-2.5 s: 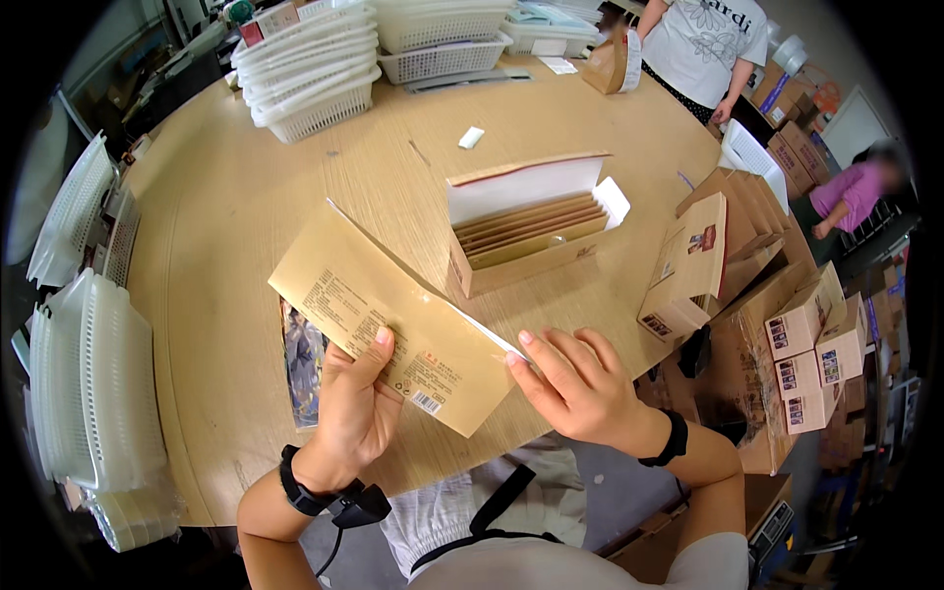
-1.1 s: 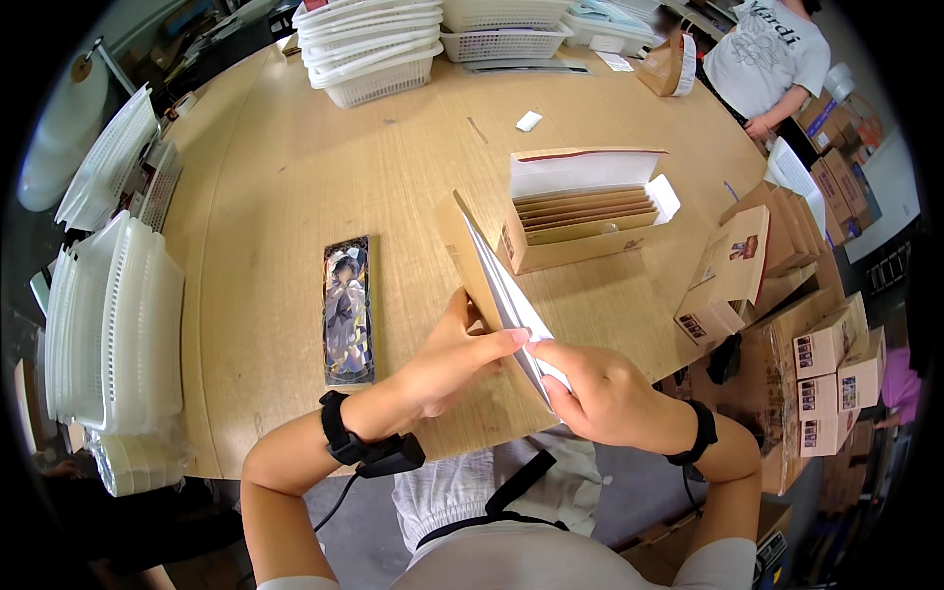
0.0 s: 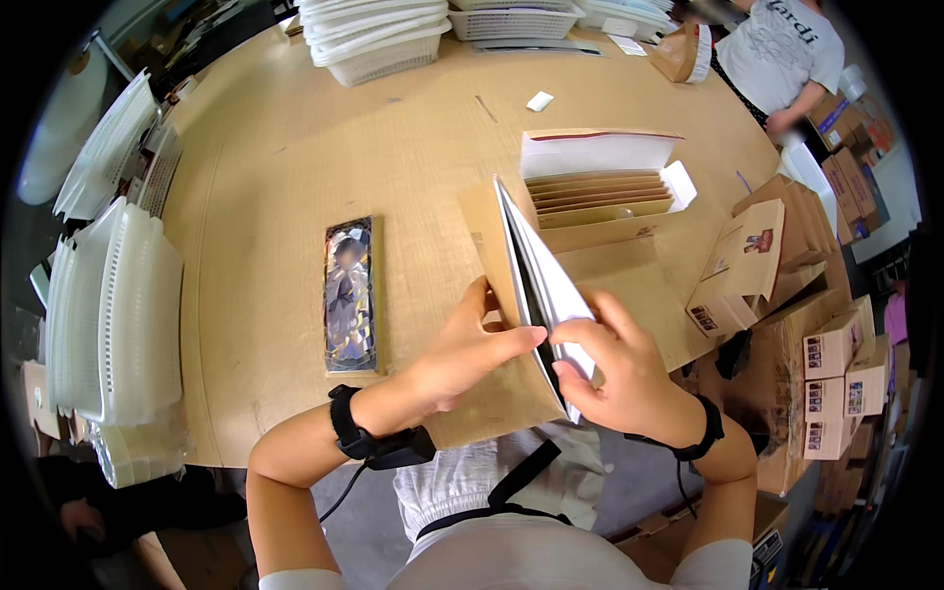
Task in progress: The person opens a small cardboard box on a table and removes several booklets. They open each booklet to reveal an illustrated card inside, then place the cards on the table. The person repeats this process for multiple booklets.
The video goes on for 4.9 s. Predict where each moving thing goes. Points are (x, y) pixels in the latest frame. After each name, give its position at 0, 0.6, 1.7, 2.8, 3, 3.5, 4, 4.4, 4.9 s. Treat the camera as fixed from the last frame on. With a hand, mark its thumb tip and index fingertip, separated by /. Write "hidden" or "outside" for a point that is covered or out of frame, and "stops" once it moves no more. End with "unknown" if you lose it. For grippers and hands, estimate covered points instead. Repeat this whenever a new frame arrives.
tan paper envelope: (519, 292) (521, 295) (501, 303) (476, 318) (451, 322) (424, 330) (457, 303) (480, 284) (470, 281)
green illustrated card: hidden hidden (564, 309) (544, 324) (518, 329) (467, 317) (459, 285) (447, 290) (439, 291)
left hand: (542, 330)/(516, 283) (554, 345)/(512, 299) (535, 329)/(496, 297) (505, 339)/(506, 309) (493, 339)/(496, 322) (422, 303)/(454, 301) (371, 352)/(376, 303) (376, 372)/(379, 309) (386, 386)/(382, 313)
right hand: (567, 365)/(565, 345) (560, 348)/(567, 329) (597, 344)/(621, 352) (580, 303)/(536, 300) (559, 315)/(563, 330) (495, 314)/(503, 325) (479, 284)/(487, 269) (469, 292)/(477, 251) (465, 300)/(463, 247)

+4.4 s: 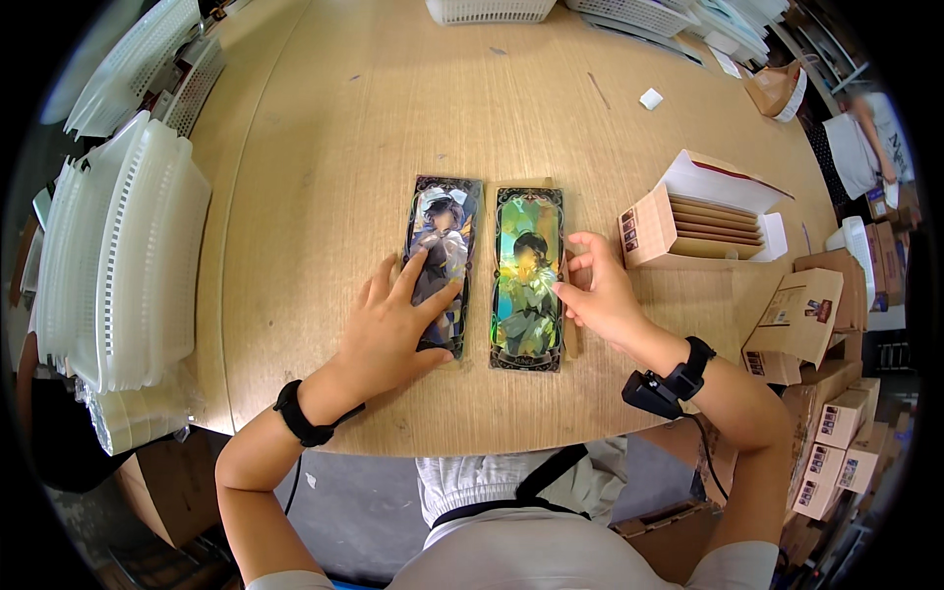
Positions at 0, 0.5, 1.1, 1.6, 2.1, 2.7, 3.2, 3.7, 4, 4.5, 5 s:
tan paper envelope: (568, 280) (561, 276) (529, 269) (500, 263) (509, 223) (514, 187) (543, 200) (572, 212) (572, 212) (572, 212) hidden
green illustrated card: (527, 276) (520, 276) (530, 265) (545, 270) (536, 225) (548, 193) stops
blue-purple illustrated card: (440, 265) (442, 266) (423, 255) (407, 244) (384, 211) (389, 198) (396, 193) (393, 203) stops
tan paper envelope: hidden hidden hidden hidden hidden hidden (715, 249) (689, 248) (693, 247) (809, 229) (616, 375)
left hand: (438, 356)/(456, 288) (449, 374)/(462, 294) (439, 351)/(465, 302) (428, 343)/(450, 293) (407, 304)/(421, 255) (411, 286)/(424, 242) (407, 314)/(431, 259) (431, 380)/(451, 335) (438, 406)/(457, 364) (502, 423)/(540, 363) (605, 415)/(618, 378)
right hand: (556, 286)/(570, 243) (550, 294)/(560, 237) (543, 319)/(527, 259) (552, 360)/(535, 275) (539, 314)/(503, 267) (548, 275)/(518, 232) (565, 296)/(533, 263) (709, 248)/(715, 244) (707, 240)/(707, 241) (841, 241)/(837, 226) (660, 386)/(646, 380)

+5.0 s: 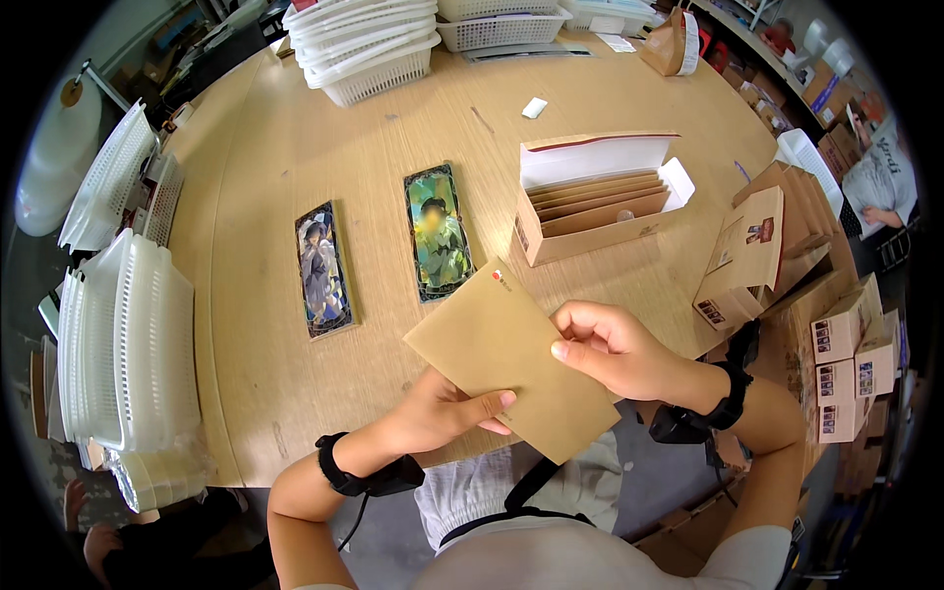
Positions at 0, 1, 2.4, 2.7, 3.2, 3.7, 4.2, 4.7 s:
tan paper envelope: (510, 358) (523, 329) (458, 338) (453, 352) (458, 342) (436, 333) (477, 336) (500, 355)
left hand: (511, 397)/(524, 363) (486, 409)/(498, 367) (505, 411)/(519, 352) (509, 426)/(529, 382) (507, 425)/(536, 394) (478, 412)/(512, 380) (512, 420)/(546, 395) (563, 425)/(577, 413)
right hand: (551, 356)/(542, 356) (585, 344)/(557, 310) (551, 371)/(515, 317) (551, 368)/(516, 322) (546, 357)/(500, 322) (519, 350)/(477, 306) (560, 352)/(531, 308) (586, 346)/(550, 316)

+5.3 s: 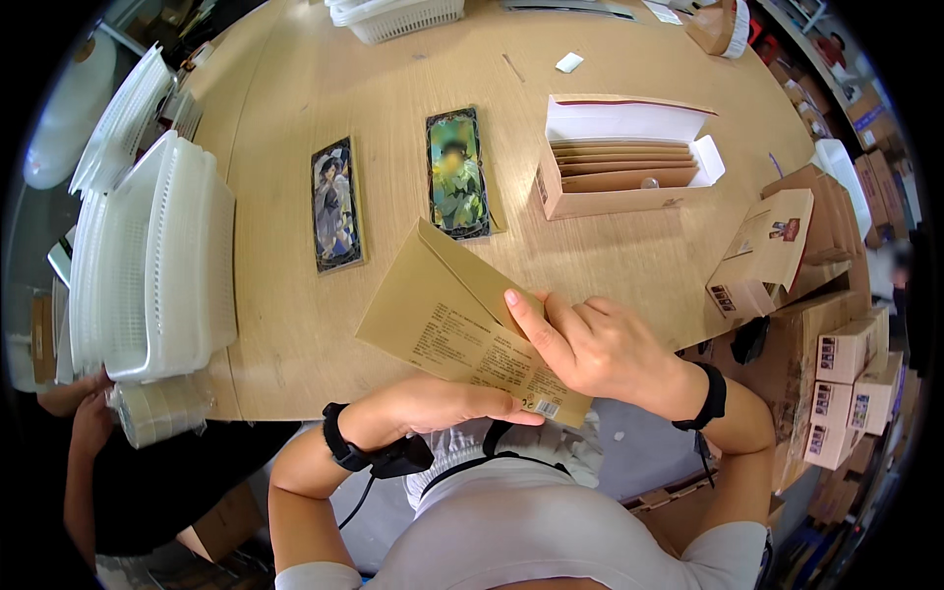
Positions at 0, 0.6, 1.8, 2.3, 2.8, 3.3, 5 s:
tan paper envelope: (469, 324) (458, 305) (473, 296) (483, 301) (479, 302) (478, 306) (509, 287)
left hand: (518, 408)/(539, 388) (502, 391)/(530, 379) (513, 356)/(531, 339) (491, 357)/(510, 320) (481, 354)/(501, 314) (481, 366)/(498, 319) (512, 334)/(478, 271)
right hand: (556, 329)/(513, 290) (536, 297)/(494, 273) (549, 299)/(558, 296) (562, 286)/(543, 269) (551, 317)/(546, 315) (548, 335)/(546, 324) (546, 360)/(513, 309)

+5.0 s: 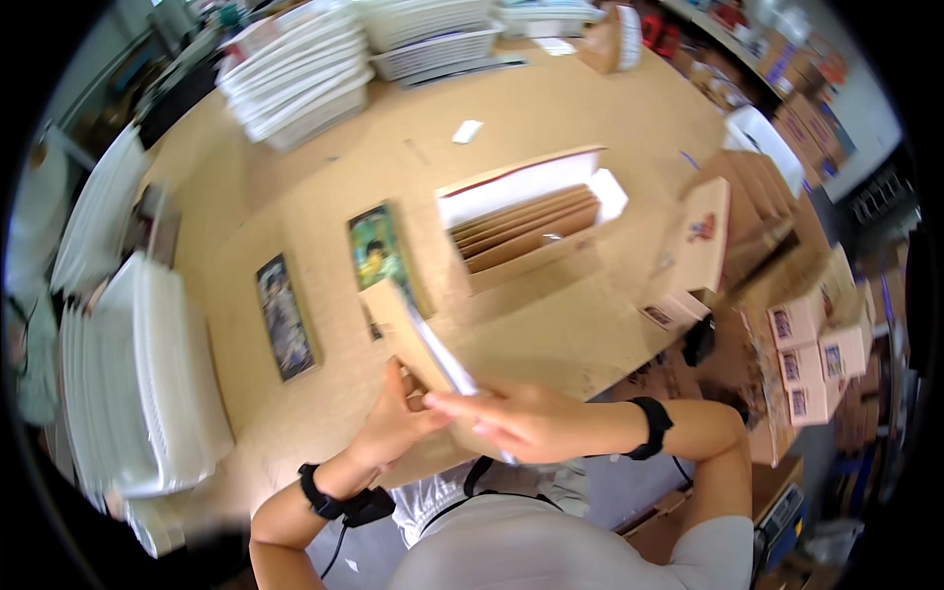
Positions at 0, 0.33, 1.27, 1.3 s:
tan paper envelope: (435, 369) (425, 387) (545, 226) (540, 221)
left hand: (450, 407)/(415, 356) (402, 417)/(391, 374) (439, 291)/(418, 248) (443, 287)/(419, 246)
right hand: (478, 425)/(431, 394) (484, 406)/(440, 347) (633, 196)/(602, 170) (625, 194)/(595, 175)

